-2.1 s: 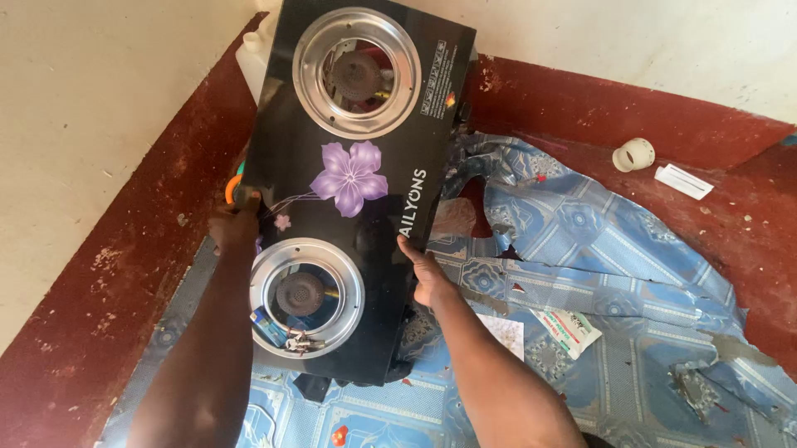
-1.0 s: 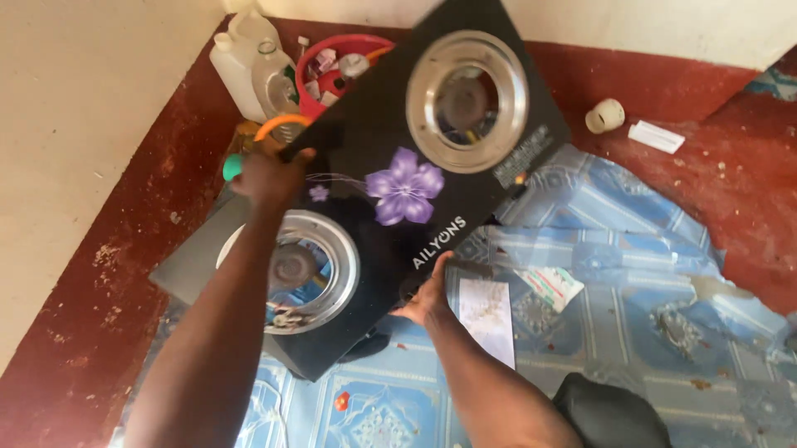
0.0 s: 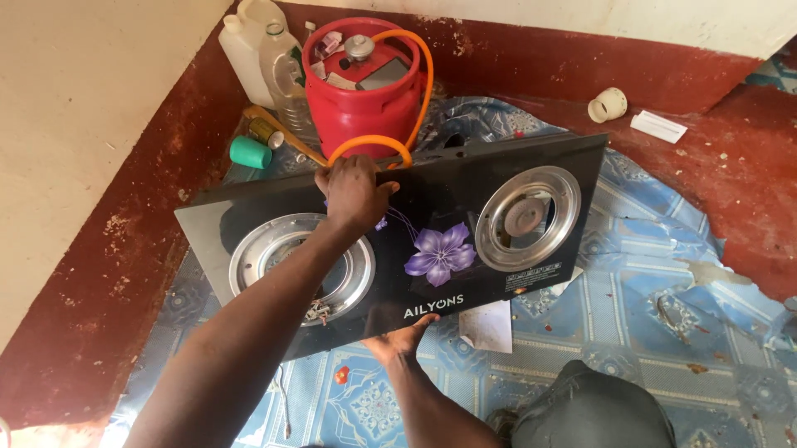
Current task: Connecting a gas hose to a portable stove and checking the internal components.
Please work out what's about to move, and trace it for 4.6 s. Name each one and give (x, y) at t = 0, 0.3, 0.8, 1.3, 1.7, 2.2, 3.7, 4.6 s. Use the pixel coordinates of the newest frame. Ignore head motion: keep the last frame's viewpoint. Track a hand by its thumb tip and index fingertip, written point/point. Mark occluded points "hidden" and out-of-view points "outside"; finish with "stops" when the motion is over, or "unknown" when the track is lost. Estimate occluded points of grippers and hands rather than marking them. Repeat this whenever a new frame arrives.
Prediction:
black two-burner gas stove: (405, 243) (409, 239) (410, 234) (397, 205) (409, 202) (421, 243) (447, 229) (454, 198)
orange gas hose: (421, 118) (421, 118) (421, 118) (421, 118) (423, 93) (431, 115) (444, 82) (426, 62)
left hand: (396, 185)/(374, 172) (395, 190)/(374, 177) (412, 173)/(395, 164) (391, 150)/(381, 154) (400, 168)/(386, 167) (419, 203)/(401, 179) (462, 193)/(424, 167) (464, 180)/(434, 171)
right hand: (443, 316)/(389, 290) (441, 305)/(388, 292) (459, 281)/(436, 300) (462, 152)/(477, 146) (375, 138)/(390, 133) (379, 171)/(391, 172) (438, 158)/(446, 177) (446, 176)/(460, 196)

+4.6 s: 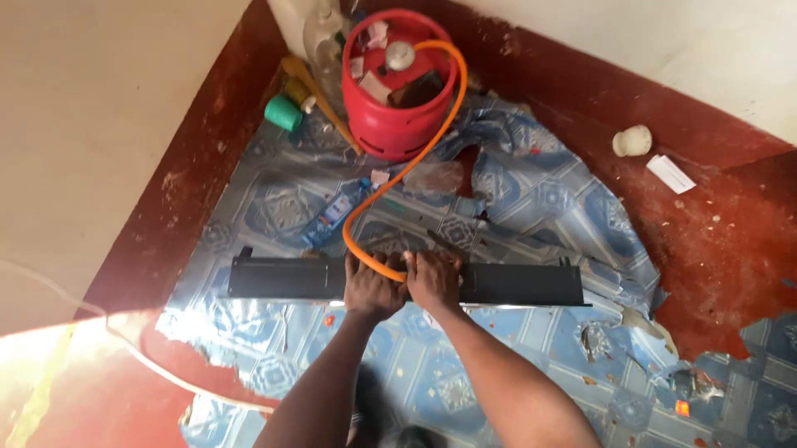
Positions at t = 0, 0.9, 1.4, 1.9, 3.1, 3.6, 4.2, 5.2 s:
black two-burner gas stove: (405, 281) (418, 295) (420, 306) (430, 321) (446, 345) (437, 342) (444, 350) (444, 341)
orange gas hose: (417, 159) (441, 166) (438, 197) (454, 228) (464, 249) (466, 264) (466, 263) (472, 259)
left hand: (411, 280)/(397, 255) (416, 290)/(393, 263) (420, 306)/(388, 276) (424, 323)/(389, 293) (385, 349)/(399, 337) (393, 377)/(404, 364) (389, 372)/(399, 358) (389, 349)/(405, 336)
right hand: (405, 260)/(415, 270) (412, 271)/(418, 273) (415, 278)/(423, 278) (405, 288)/(408, 304) (405, 338)/(402, 346) (397, 343)/(397, 349) (400, 351)/(406, 356) (409, 337)/(402, 342)

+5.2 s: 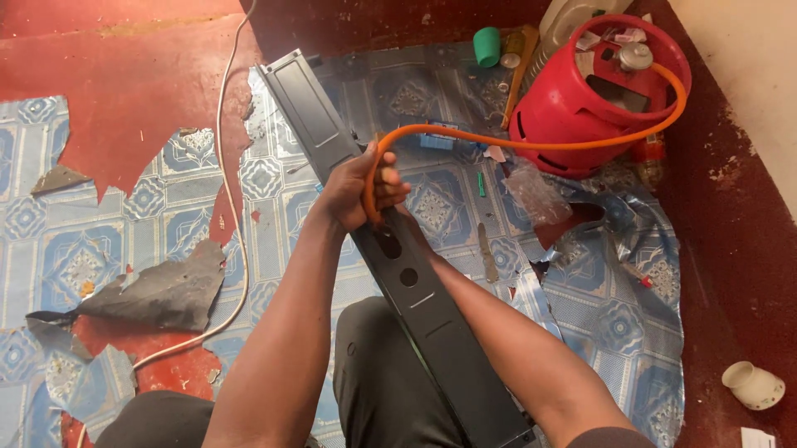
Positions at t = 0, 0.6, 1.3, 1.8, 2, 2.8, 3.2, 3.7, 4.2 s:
black two-burner gas stove: (398, 255) (388, 256) (383, 261) (384, 261) (385, 257) (394, 264) (394, 260) (389, 263) (387, 272)
orange gas hose: (536, 146) (524, 140) (516, 136) (524, 148) (539, 157) (547, 156) (548, 159) (525, 128) (525, 139)
left hand: (368, 143)/(390, 160) (354, 142)/(369, 167) (337, 172)/(360, 180) (358, 177)/(371, 197) (375, 174)/(380, 197) (410, 190)/(388, 209) (419, 215)/(399, 215) (350, 155)/(363, 193) (382, 192)/(360, 199)
right hand: (381, 208)/(370, 208) (370, 202)/(364, 212) (371, 212)/(364, 213) (369, 207)/(358, 208) (371, 202)/(358, 203) (390, 220)/(375, 217) (388, 225)/(376, 226) (369, 233)/(372, 239) (384, 233)/(377, 238)

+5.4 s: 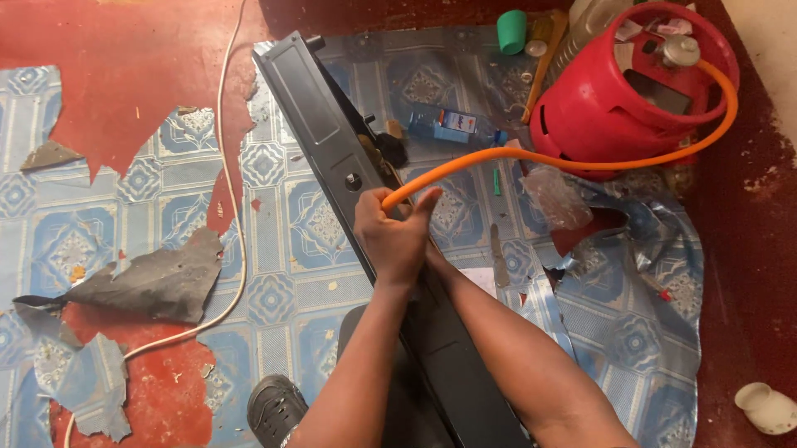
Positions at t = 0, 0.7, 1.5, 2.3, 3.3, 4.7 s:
black two-burner gas stove: (401, 261) (411, 263) (439, 249) (457, 221) (432, 239) (425, 229)
orange gas hose: (573, 164) (585, 165) (604, 170) (611, 172) (605, 176) (615, 160)
left hand: (435, 193)/(394, 198) (413, 184)/(399, 202) (453, 161)/(440, 160) (489, 108)/(474, 108) (475, 122)/(458, 128) (425, 104)/(456, 119)
right hand: (402, 212)/(383, 216) (412, 199)/(389, 203) (425, 185)/(407, 181) (459, 191)/(437, 182) (448, 166)/(433, 155) (481, 133)/(453, 129)

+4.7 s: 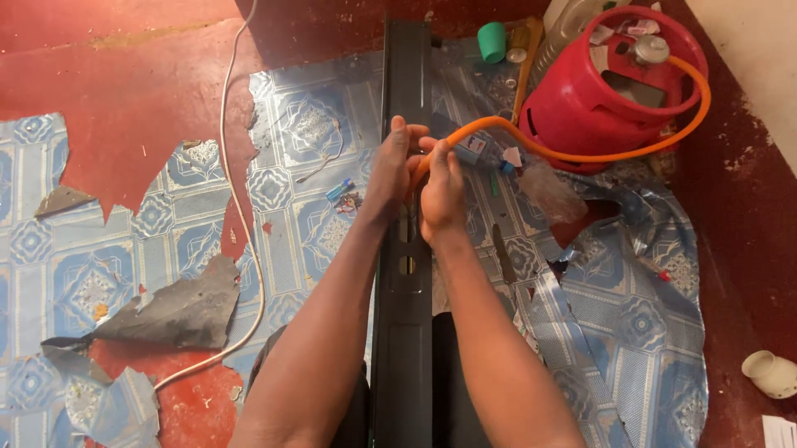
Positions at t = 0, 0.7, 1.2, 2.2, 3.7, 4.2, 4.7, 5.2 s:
black two-burner gas stove: (406, 236) (415, 240) (415, 243) (423, 240) (427, 243) (426, 244) (423, 241) (405, 236)
orange gas hose: (567, 157) (566, 129) (569, 142) (571, 129) (562, 122) (566, 124) (572, 136) (574, 138)
left hand: (393, 124)/(424, 133) (401, 127)/(427, 141) (401, 107)/(435, 125) (421, 123)/(440, 134) (427, 132)/(438, 131) (432, 133)/(439, 136) (449, 128)/(448, 151) (441, 142)/(440, 150)
right hand: (446, 144)/(421, 143) (425, 119)/(413, 145) (424, 145)/(415, 160) (413, 145)/(408, 164) (421, 140)/(409, 164) (418, 143)/(406, 165) (487, 152)/(468, 154) (415, 203)/(401, 190)

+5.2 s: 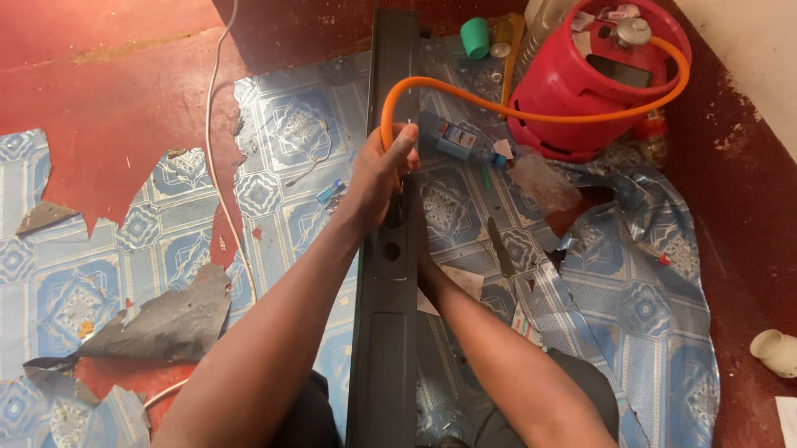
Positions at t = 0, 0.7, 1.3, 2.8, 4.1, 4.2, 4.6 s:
black two-burner gas stove: (390, 230) (385, 237) (381, 235) (379, 224) (384, 237) (375, 238) (360, 240)
orange gas hose: (542, 118) (550, 128) (544, 119) (569, 126) (565, 154) (560, 147) (537, 145)
left hand: (413, 128)/(415, 139) (436, 137)/(406, 168) (446, 135)/(397, 125) (449, 148)/(403, 140) (426, 166)/(422, 171) (420, 160)/(415, 162) (403, 148)/(364, 164)
right hand: (398, 197)/(384, 186) (402, 190)/(386, 178) (400, 195)/(389, 186) (408, 187)/(380, 183) (399, 176)/(380, 168) (390, 177)/(374, 172) (357, 190)/(335, 189)

